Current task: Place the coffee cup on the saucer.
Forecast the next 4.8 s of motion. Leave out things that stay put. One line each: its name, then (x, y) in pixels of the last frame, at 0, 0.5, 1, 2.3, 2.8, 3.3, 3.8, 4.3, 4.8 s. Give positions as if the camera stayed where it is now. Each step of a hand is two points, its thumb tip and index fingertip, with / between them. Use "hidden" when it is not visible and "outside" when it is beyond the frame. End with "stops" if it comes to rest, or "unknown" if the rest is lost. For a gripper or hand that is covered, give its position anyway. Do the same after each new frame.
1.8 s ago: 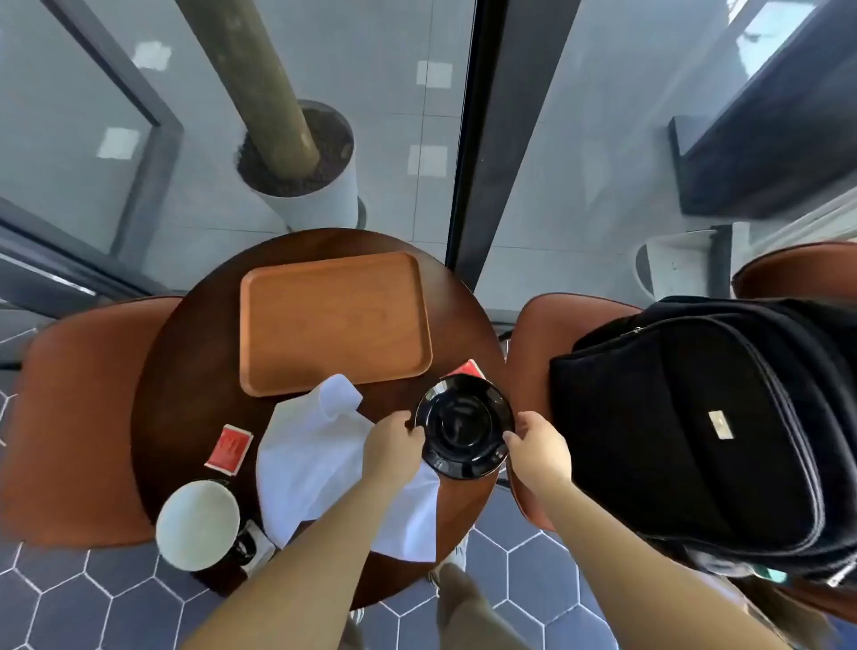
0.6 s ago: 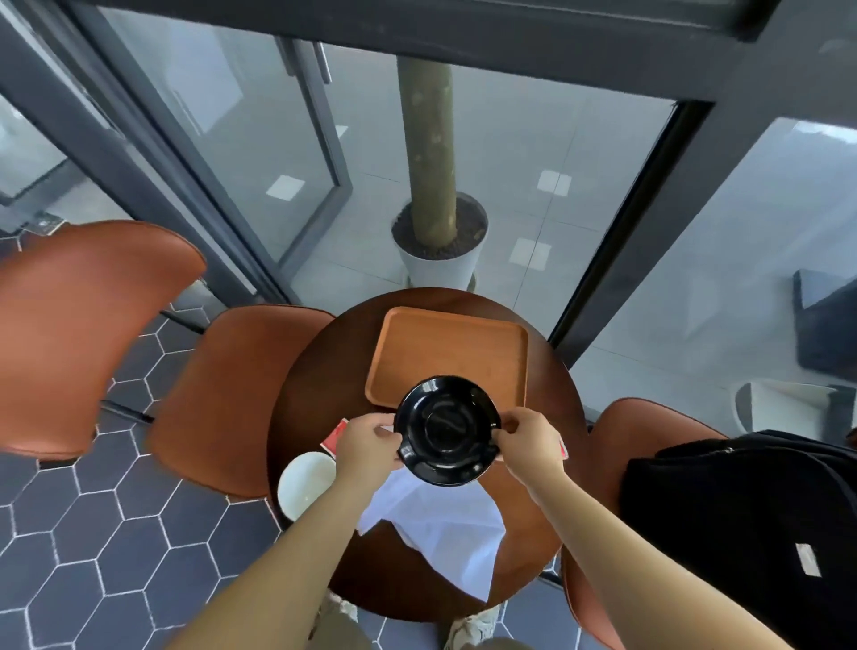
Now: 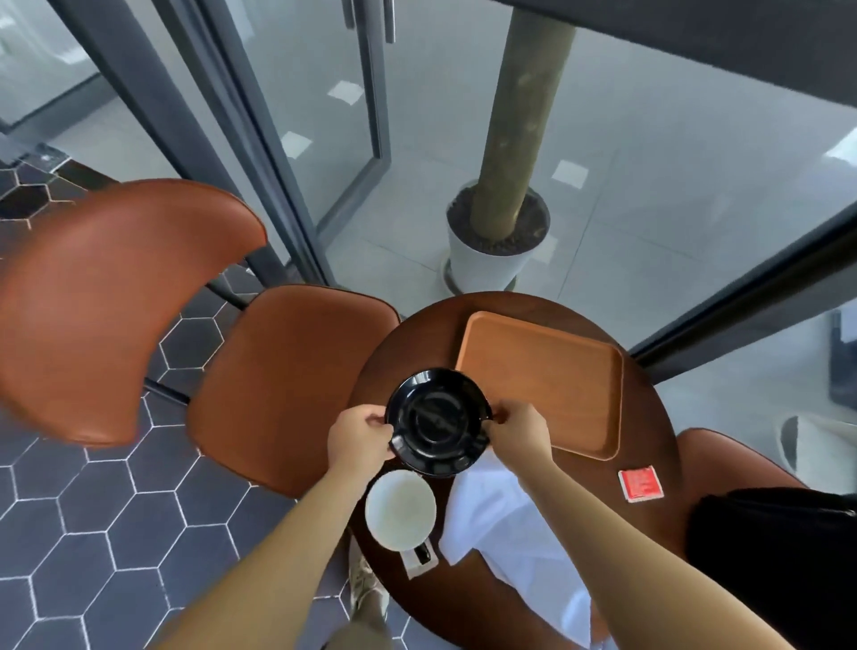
black saucer: (437, 422) (398, 401) (399, 392) (399, 379) stops
black coffee cup with white interior: (400, 511) (400, 511) (400, 511) (400, 511) (400, 511) (400, 511) (401, 508) (416, 485) (407, 390)
left hand: (387, 431)/(402, 418) (356, 414)/(366, 406) (361, 404)/(357, 394) (385, 460)/(375, 425) stops
right hand: (493, 432)/(484, 430) (443, 393)/(439, 377) (437, 393)/(436, 375) (382, 415)/(412, 353) (414, 423)/(430, 394) (417, 565)/(425, 551) (413, 553)/(423, 563) (433, 529)/(430, 532) (423, 421)/(427, 439)

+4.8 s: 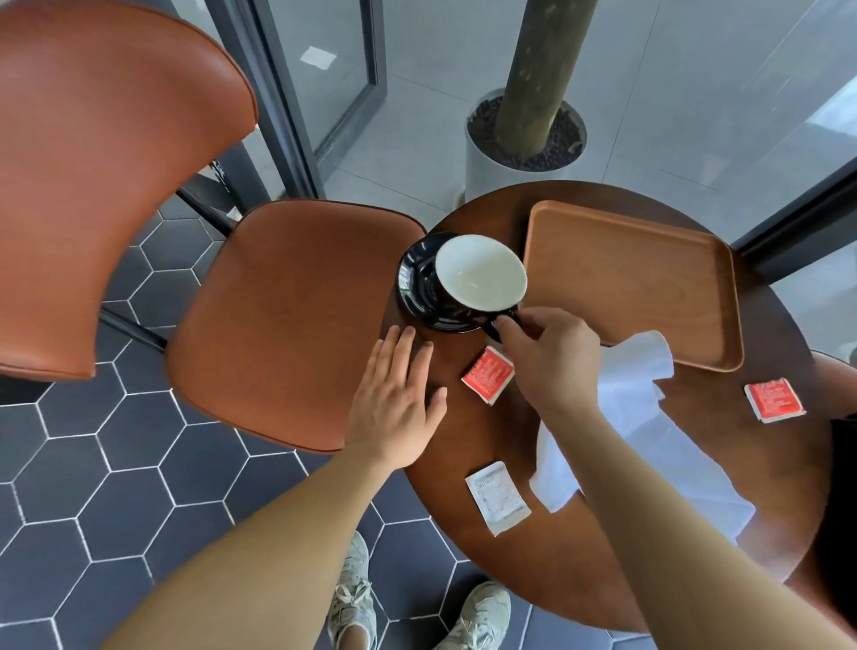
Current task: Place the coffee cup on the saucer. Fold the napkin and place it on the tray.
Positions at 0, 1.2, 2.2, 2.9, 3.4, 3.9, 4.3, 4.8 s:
black coffee cup with white interior: (478, 279) (464, 270) stops
left hand: (439, 385)/(423, 345) (436, 384)/(421, 346) (438, 373)/(429, 366) (494, 310)/(474, 321) (458, 318)/(450, 321) (439, 315)/(432, 313) (442, 313)/(428, 300) (437, 312)/(425, 298)
right hand: (507, 317)/(512, 344) (500, 344)/(514, 316) (546, 429)/(562, 378) stops

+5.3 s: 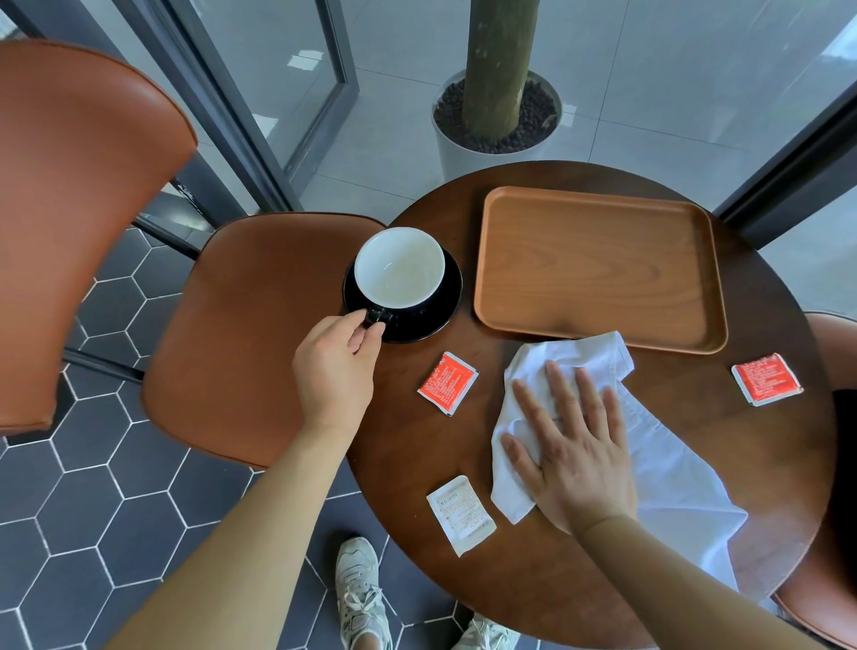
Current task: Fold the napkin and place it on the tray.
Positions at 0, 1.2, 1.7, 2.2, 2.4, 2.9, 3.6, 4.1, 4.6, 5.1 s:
white cloth napkin: (617, 450) (617, 450) (625, 455) (718, 389) (714, 357) (646, 362) (638, 361) (591, 393) (591, 393) (611, 359)
left hand: (375, 322)/(362, 307) (504, 422)/(495, 386) (536, 373)/(539, 376) (502, 221)/(515, 230) (561, 143)/(565, 180) (529, 351)/(516, 341) (499, 379)/(506, 377) (511, 412)/(493, 406) (548, 214)/(542, 215) (534, 226)/(539, 241)
right hand: (511, 434)/(526, 378) (618, 427)/(639, 389) (703, 477)/(701, 479) outside outside (767, 478)/(778, 461) outside (774, 491)/(792, 485) (723, 268)/(743, 250) (805, 234)/(802, 243)

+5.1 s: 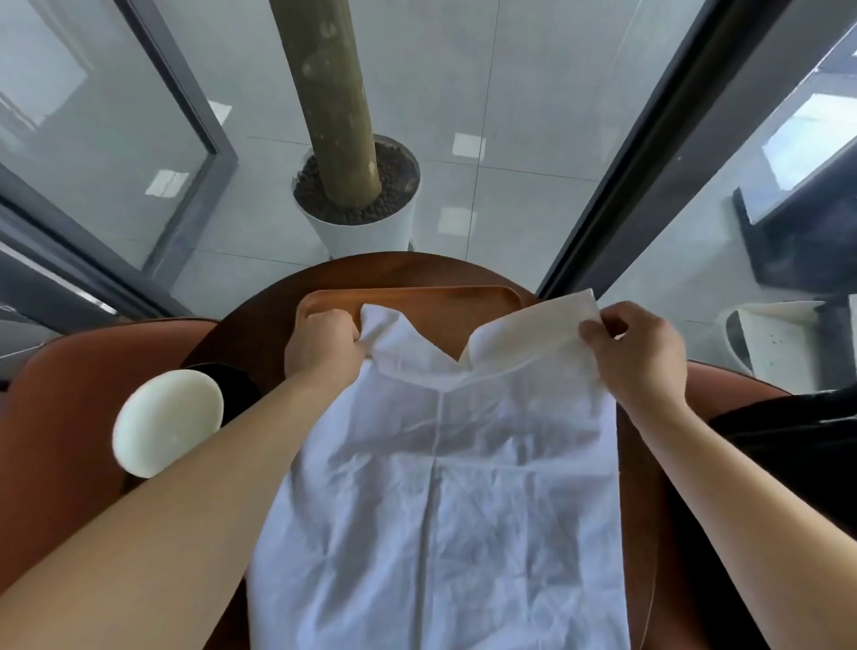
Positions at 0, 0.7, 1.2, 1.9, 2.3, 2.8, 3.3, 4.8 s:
white cloth napkin: (445, 462) (445, 470) (445, 470) (443, 477) (442, 497) (455, 528) (466, 565) (458, 554)
left hand: (344, 334)/(346, 354) (356, 498)/(351, 461) (265, 629)/(253, 602) (252, 617)/(239, 602) outside outside outside (192, 561)/(203, 561)
right hand: (590, 320)/(589, 329) (523, 444)/(513, 418) (549, 617)/(546, 587) outside/(600, 624) outside outside outside (719, 457)/(707, 462)

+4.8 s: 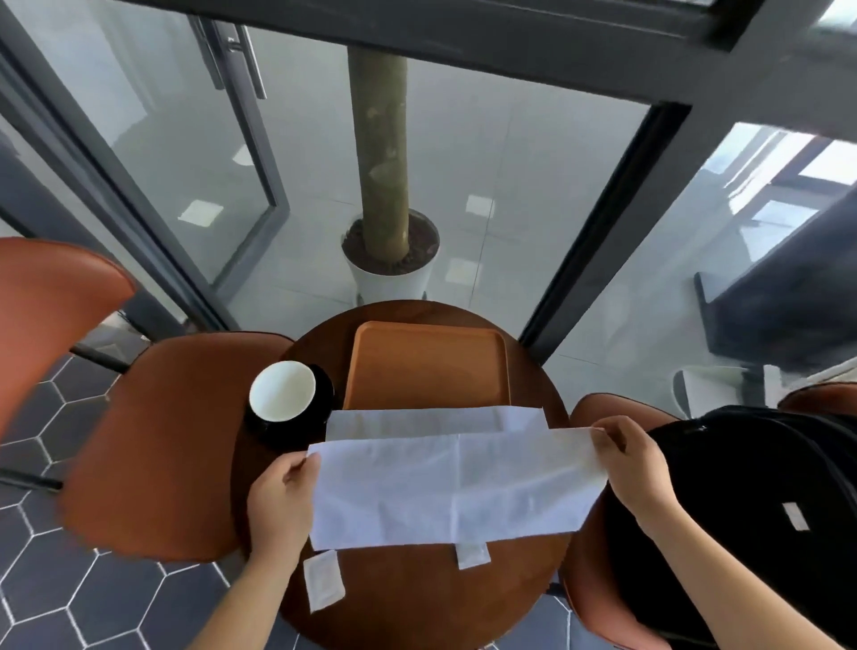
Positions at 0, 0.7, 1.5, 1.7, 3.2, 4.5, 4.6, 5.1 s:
white cloth napkin: (453, 476) (449, 472) (450, 470) (450, 470) (471, 468) (514, 466) stops
left hand: (312, 457)/(315, 461) (334, 437)/(324, 427) (369, 522)/(339, 488) (358, 516)/(326, 497) (416, 508)/(414, 490) (573, 523)/(587, 505) (574, 517)/(587, 501) (478, 492)/(471, 472)
right hand: (597, 431)/(590, 431) (558, 417)/(558, 407) (494, 510)/(501, 465) (490, 503)/(494, 474) (385, 418)/(394, 421) (554, 415)/(553, 420) (553, 416)/(553, 420) (565, 456)/(565, 441)

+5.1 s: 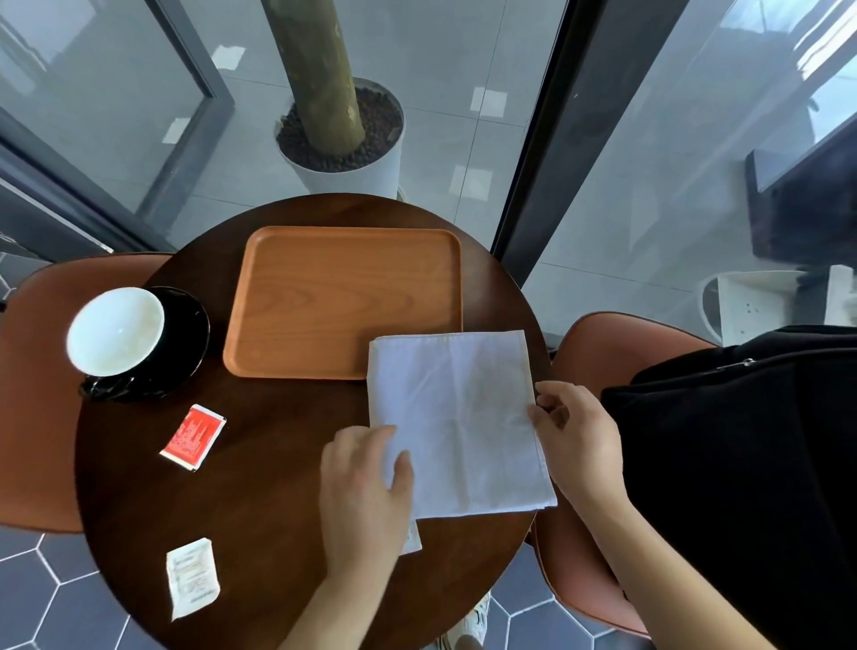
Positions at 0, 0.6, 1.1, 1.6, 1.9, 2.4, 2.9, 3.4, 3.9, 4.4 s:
white cloth napkin: (458, 423) (455, 427) (416, 437) (322, 471) (308, 498) (300, 508) (288, 510) (279, 493) (304, 462) (302, 466)
left hand: (403, 461)/(392, 434) (388, 473)/(374, 435) (342, 477)/(341, 443) (250, 526)/(247, 505) (239, 551)/(228, 534) (213, 597)/(220, 557) (210, 579)/(205, 575) (197, 502)/(200, 496) (240, 465)/(229, 416) (266, 465)/(274, 427)
right hand: (533, 407)/(536, 385) (520, 478)/(537, 458) (492, 507)/(492, 485) (420, 518)/(425, 504) (409, 537)/(413, 520) (436, 561)/(400, 527) (404, 539)/(394, 528) (384, 470)/(386, 483) (396, 414)/(402, 434) (346, 454)/(344, 416)

